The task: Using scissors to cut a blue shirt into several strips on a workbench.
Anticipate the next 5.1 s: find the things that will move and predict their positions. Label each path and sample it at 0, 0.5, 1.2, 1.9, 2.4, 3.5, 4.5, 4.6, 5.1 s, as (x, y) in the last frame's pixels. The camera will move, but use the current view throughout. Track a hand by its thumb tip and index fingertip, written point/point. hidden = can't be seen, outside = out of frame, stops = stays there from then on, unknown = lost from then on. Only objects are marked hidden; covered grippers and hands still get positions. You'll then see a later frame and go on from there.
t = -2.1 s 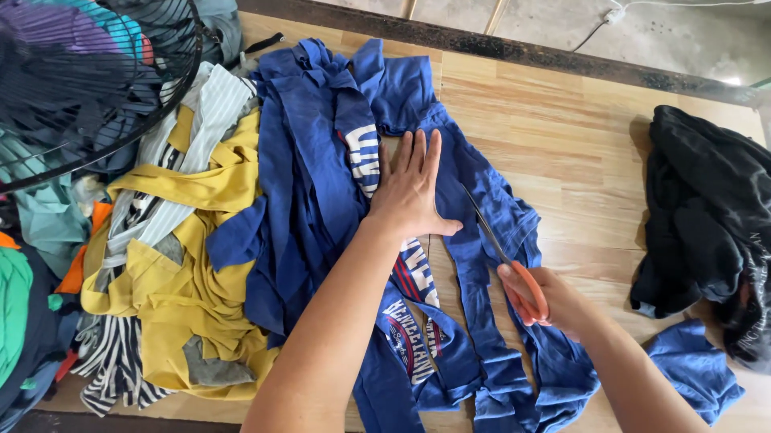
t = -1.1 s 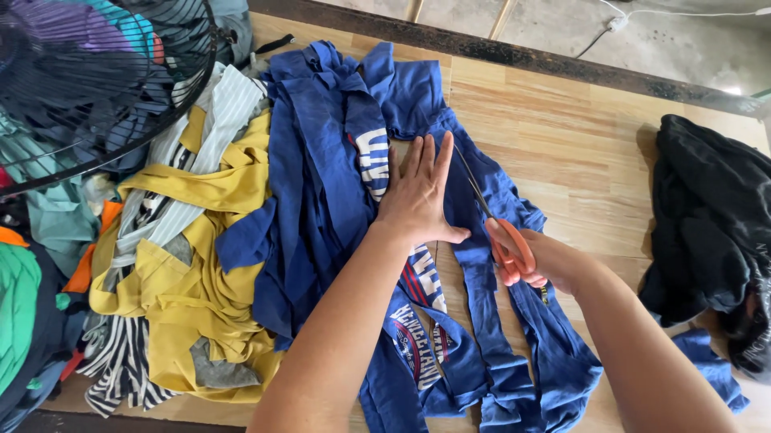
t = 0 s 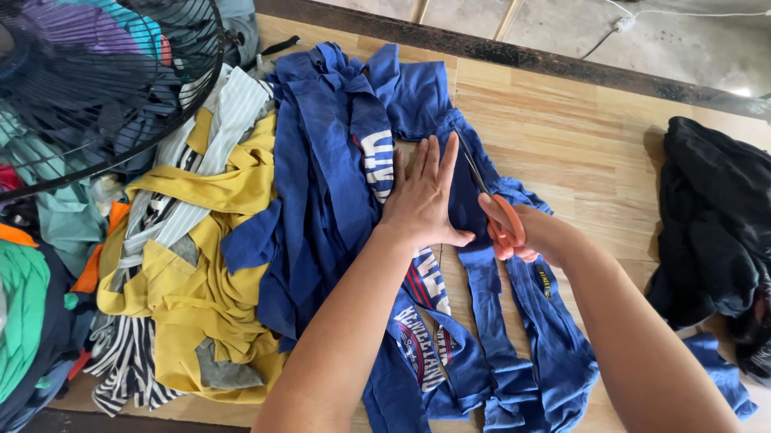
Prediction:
orange-handled scissors: (490, 202) (516, 250) (522, 266) (527, 256) (537, 312) (521, 315) (507, 328) (500, 329) (488, 301)
blue shirt piece with collar and sleeve: (520, 204) (537, 246) (551, 262) (548, 259) (544, 267) (537, 270) (537, 277) stops
blue fabric strip: (488, 313) (489, 323) (496, 344) (487, 335) (483, 337) (484, 343) (484, 349) (484, 353) (485, 358)
left hand: (468, 245)/(450, 134) (479, 259)/(482, 251) (488, 298)/(491, 277) (484, 231)/(452, 206) (454, 250)/(456, 251) (440, 301)/(441, 307) (435, 311)/(437, 302) (436, 318)/(441, 293) (440, 321)/(445, 301)
right hand: (484, 194)/(506, 247) (514, 253)/(528, 295) (519, 269)/(532, 313) (550, 260)/(530, 304) (560, 324)/(558, 358) (529, 344)/(530, 347) (515, 348)/(521, 363) (520, 353)/(516, 362) (513, 312)/(491, 336)

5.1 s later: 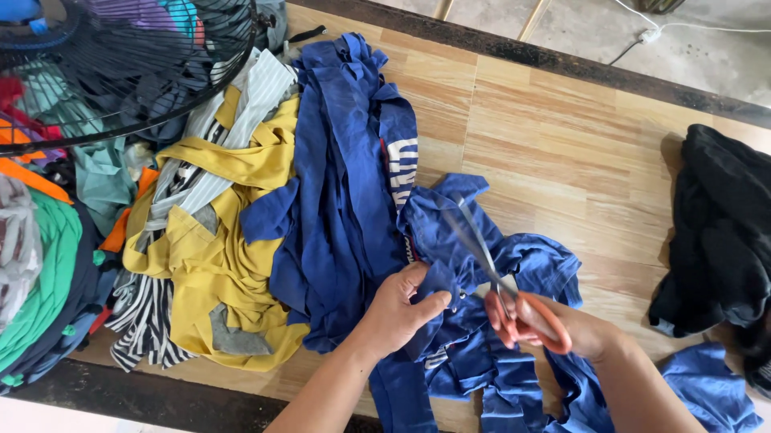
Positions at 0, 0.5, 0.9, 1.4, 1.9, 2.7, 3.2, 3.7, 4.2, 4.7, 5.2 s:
orange-handled scissors: (498, 286) (666, 229) (678, 236) outside (720, 312) (686, 384) (620, 362) (656, 350) (629, 371) (622, 365) (564, 406)
blue shirt piece with collar and sleeve: (545, 265) (567, 219) (597, 222) (530, 232) (517, 245) (512, 227) (481, 242) (484, 262) (494, 239) (496, 223) (494, 188)
blue fabric strip: (492, 346) (410, 244) (427, 287) (427, 287) (427, 287) (427, 287) (427, 287) hidden hidden hidden hidden
left hand: (449, 302)/(455, 284) (391, 162)/(390, 189) (470, 145)/(443, 84) (448, 84)/(444, 61) (485, 149)/(503, 114) (469, 110)/(473, 109) (449, 127)/(459, 120) (502, 216)/(479, 173) (511, 183)/(496, 128) (530, 372)/(541, 338) (486, 297)/(499, 275)
right hand: (521, 298)/(498, 322) (665, 233)/(612, 215) (659, 257)/(613, 234) (760, 331)/(687, 303) (655, 318)/(661, 324) outside/(633, 419) (577, 385)/(595, 366) (606, 370)/(616, 365) (626, 400)/(603, 392) (634, 407)/(599, 397) outside/(593, 411)

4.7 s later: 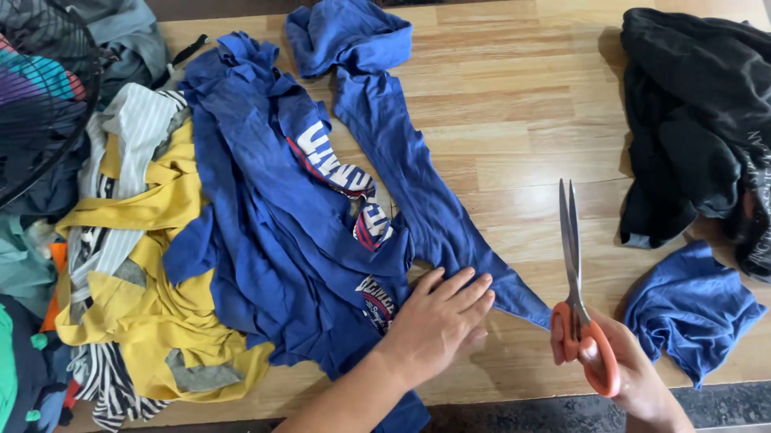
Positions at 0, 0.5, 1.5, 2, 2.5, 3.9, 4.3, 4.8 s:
orange-handled scissors: (576, 303) (540, 350) (538, 348) (540, 358) (549, 372) (534, 369) (537, 381) (534, 389)
blue shirt piece with collar and sleeve: (416, 192) (407, 155) (402, 152) (402, 152) (414, 155) stops
left hand: (483, 333)/(489, 296) (427, 269)/(436, 243) (428, 279)/(429, 221) (427, 279)/(435, 224) (462, 324)/(457, 317) (472, 330)/(467, 325) (474, 326)/(466, 322) (455, 339)/(456, 324)
right hand: (587, 346)/(562, 338) (564, 388)/(570, 349) (554, 377)/(564, 352) (561, 383)/(570, 368) (571, 404)/(576, 373) (553, 405)/(559, 371) (553, 410)/(569, 396) outside/(561, 432)

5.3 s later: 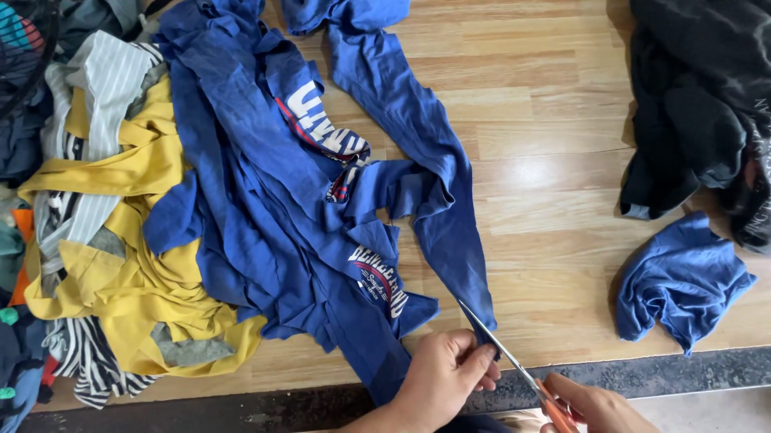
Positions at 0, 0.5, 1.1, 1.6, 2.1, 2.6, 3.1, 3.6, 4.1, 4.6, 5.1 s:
orange-handled scissors: (528, 379) (527, 378) (521, 370) (529, 370) (528, 362) (531, 366) (530, 355) (531, 351) (527, 343) (525, 337) (520, 313)
blue shirt piece with collar and sleeve: (424, 126) (423, 130) (417, 139) (409, 138) (414, 142) (415, 138) (417, 148) (422, 145) (426, 142) (435, 153) (437, 133)
left hand: (490, 350)/(494, 364) (500, 360)/(499, 378) (509, 395)/(491, 395) (494, 287)/(497, 254) (500, 308)/(498, 294) (531, 275)/(528, 252) (495, 378)/(505, 349) (507, 387)/(523, 359) (505, 392)/(515, 368) (499, 388)/(512, 365) (480, 324)/(491, 282)
right hand: (537, 418)/(545, 398) (535, 424)/(555, 411) (522, 412)/(536, 395) (538, 409)/(552, 387) (529, 406)/(551, 371) (531, 400)/(555, 400) (538, 387)/(546, 401) (540, 379)/(530, 369) (541, 368)/(528, 383) (532, 348)/(531, 384) (523, 321)/(512, 339)

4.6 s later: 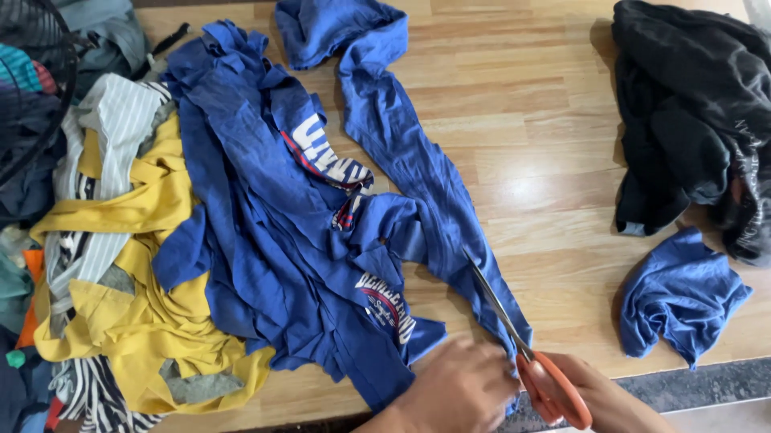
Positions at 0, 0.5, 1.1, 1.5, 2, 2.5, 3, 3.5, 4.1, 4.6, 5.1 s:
orange-handled scissors: (523, 349) (516, 326) (511, 313) (520, 318) (535, 313) (518, 305) (530, 304) (529, 307) (540, 315) (544, 318) (546, 318)
blue shirt piece with collar and sleeve: (426, 174) (428, 152) stops
left hand: (502, 402)/(513, 377) (479, 338)/(487, 297) (479, 333)/(487, 290) (468, 286)/(475, 259) (484, 316)/(504, 280) (480, 312)/(501, 276) (484, 319)/(503, 279) stops
right hand: (531, 360)/(531, 395) (520, 333)/(511, 351) (514, 322)/(514, 352) (519, 324)/(518, 355) (542, 316)/(544, 348) (513, 315)/(535, 348) (529, 315)/(551, 346) (527, 324)/(547, 349) (549, 332)/(558, 354) stops

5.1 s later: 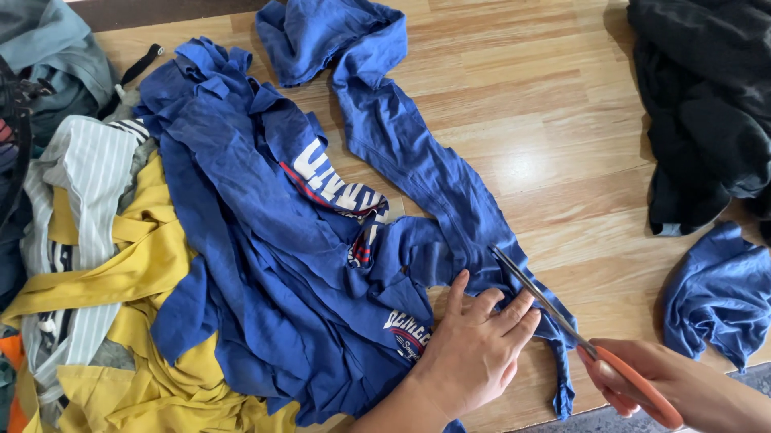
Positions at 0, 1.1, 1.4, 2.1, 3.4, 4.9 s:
orange-handled scissors: (578, 340) (578, 342) (571, 334) (577, 337) (581, 337) (570, 323)
left hand: (515, 360)/(536, 314) (516, 358)/(536, 312) (514, 359)/(533, 314) (517, 357)/(536, 312) (503, 328)/(500, 271) (506, 334)/(525, 295)
right hand: (585, 359)/(600, 380) (595, 357)/(589, 356) (587, 339)/(589, 353) (591, 351)/(584, 363) (591, 352)/(586, 364) (568, 334)/(585, 359)

